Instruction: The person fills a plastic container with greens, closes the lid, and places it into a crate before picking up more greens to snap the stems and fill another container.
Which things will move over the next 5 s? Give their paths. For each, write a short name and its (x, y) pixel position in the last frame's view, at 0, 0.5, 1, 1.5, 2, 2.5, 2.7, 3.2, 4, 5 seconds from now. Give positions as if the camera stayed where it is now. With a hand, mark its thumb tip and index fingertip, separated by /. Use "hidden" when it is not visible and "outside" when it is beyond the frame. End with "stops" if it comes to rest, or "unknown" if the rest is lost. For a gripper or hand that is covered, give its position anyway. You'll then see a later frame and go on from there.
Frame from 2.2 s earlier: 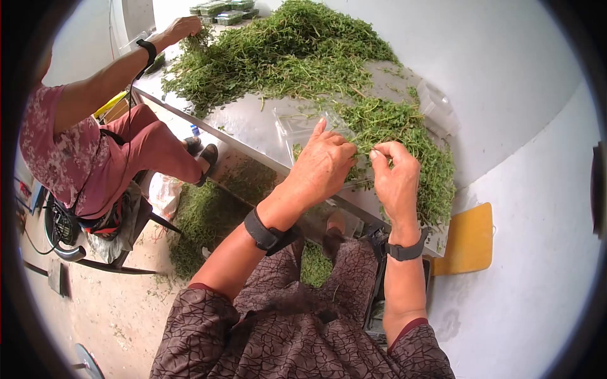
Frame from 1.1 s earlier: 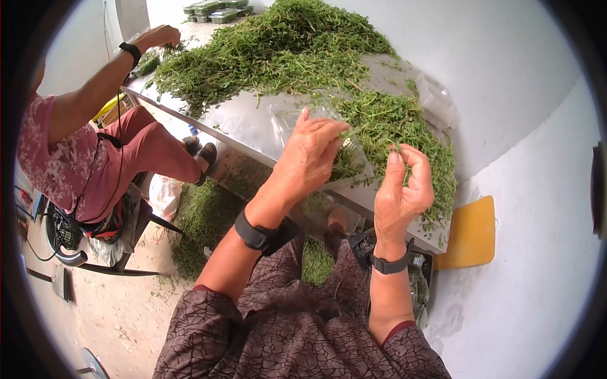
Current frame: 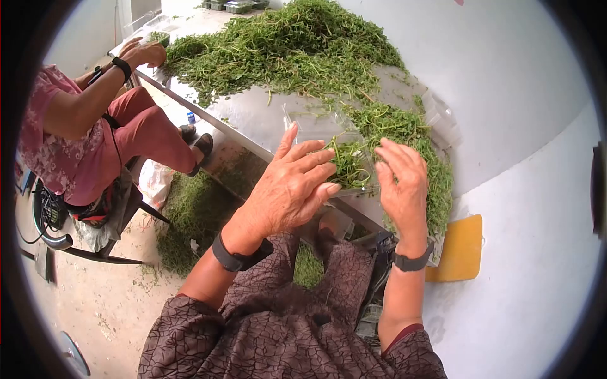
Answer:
long thin green stem: hidden (356, 147) (368, 146) (379, 155) (381, 164) (354, 204) (394, 181) (382, 168) (372, 163) hidden
left hand: (334, 187)/(333, 170) (340, 179)/(341, 170) (337, 162)/(343, 151) (354, 161)/(365, 147) (358, 159)/(367, 154) (324, 190)/(334, 186) (315, 178)/(324, 171) (311, 177)/(319, 173) (314, 176)/(319, 174) (321, 180)/(324, 174)
right hand: (378, 164)/(379, 151) (367, 147)/(368, 145) (389, 151)/(386, 148) (394, 167)/(395, 158) (397, 181)/(399, 172) (376, 222)/(380, 214) (404, 208)/(409, 201) (390, 185)/(392, 180) (379, 173)/(380, 173) (353, 174)/(359, 172)

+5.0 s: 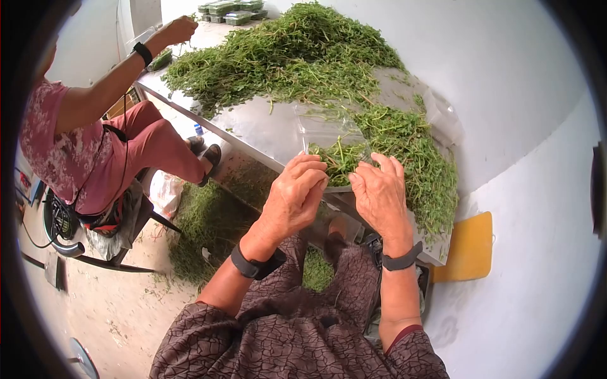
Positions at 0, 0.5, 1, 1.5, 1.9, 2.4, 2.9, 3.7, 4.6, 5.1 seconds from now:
left hand: (322, 183)/(324, 177) (328, 190)/(327, 173) (328, 194)/(330, 176) (348, 171)/(347, 145) (355, 179)/(353, 154) (360, 173)/(360, 144) (361, 173)/(360, 151) (304, 150)/(304, 118) (303, 132)/(304, 122) (299, 135)/(301, 124)
right hand: (353, 175)/(360, 174) (340, 160)/(340, 140) (346, 164)/(349, 154) (386, 195)/(387, 187) (385, 201)/(386, 194) (384, 205)/(385, 197) (383, 204)/(385, 197) (389, 201)/(388, 196) (388, 200)/(387, 194) (403, 163)/(412, 171)

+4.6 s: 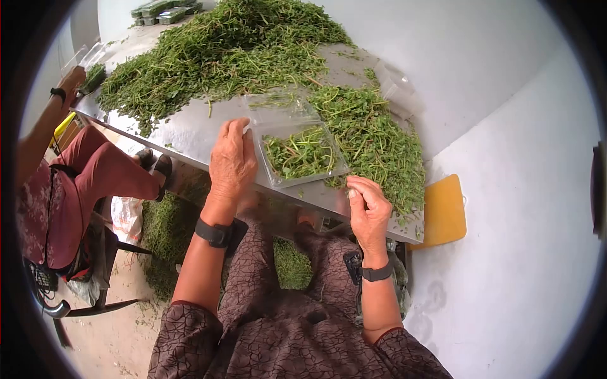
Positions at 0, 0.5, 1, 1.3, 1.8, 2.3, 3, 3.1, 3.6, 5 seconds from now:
pale green stem: hidden hidden hidden (403, 139) (389, 123) hidden hidden hidden hidden hidden
right hand: (352, 191)/(351, 184) (364, 146)/(374, 154) (385, 155)/(388, 163) (400, 147)/(400, 157) (389, 121)/(383, 129) (369, 162)/(369, 159) (317, 169)/(322, 148) (321, 168)/(325, 146) (339, 170)/(342, 147) (365, 137)/(359, 128)

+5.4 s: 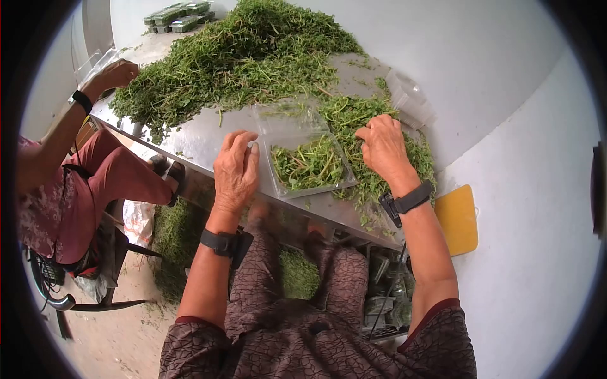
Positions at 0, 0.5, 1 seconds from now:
right hand: (366, 142)/(360, 136) (391, 133)/(385, 127) (366, 215)/(360, 206)

